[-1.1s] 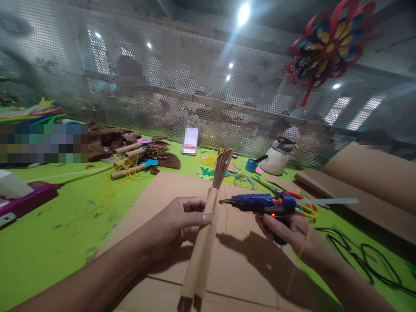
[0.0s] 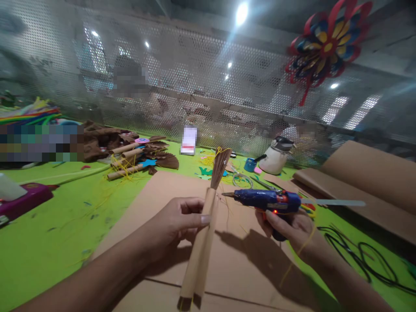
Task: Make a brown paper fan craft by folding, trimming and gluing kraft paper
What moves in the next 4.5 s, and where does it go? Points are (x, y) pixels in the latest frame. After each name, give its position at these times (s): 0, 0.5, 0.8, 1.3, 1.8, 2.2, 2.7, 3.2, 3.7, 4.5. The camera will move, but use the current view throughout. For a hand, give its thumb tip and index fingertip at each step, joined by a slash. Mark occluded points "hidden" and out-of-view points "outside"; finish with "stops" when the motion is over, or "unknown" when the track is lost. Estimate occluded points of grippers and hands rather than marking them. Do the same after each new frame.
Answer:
blue hot glue gun: (268, 202) (265, 203) (267, 204) (267, 201) (265, 203) (265, 203) (265, 201) (265, 203) (265, 206) (268, 213)
right hand: (264, 214)/(261, 225) (262, 215)/(260, 228) (264, 214)/(264, 230) (266, 211)/(261, 225) (262, 213)/(260, 228) (266, 212)/(259, 224) (265, 212)/(262, 229) (265, 214)/(260, 228) (263, 217)/(264, 237) (262, 225)/(262, 235)

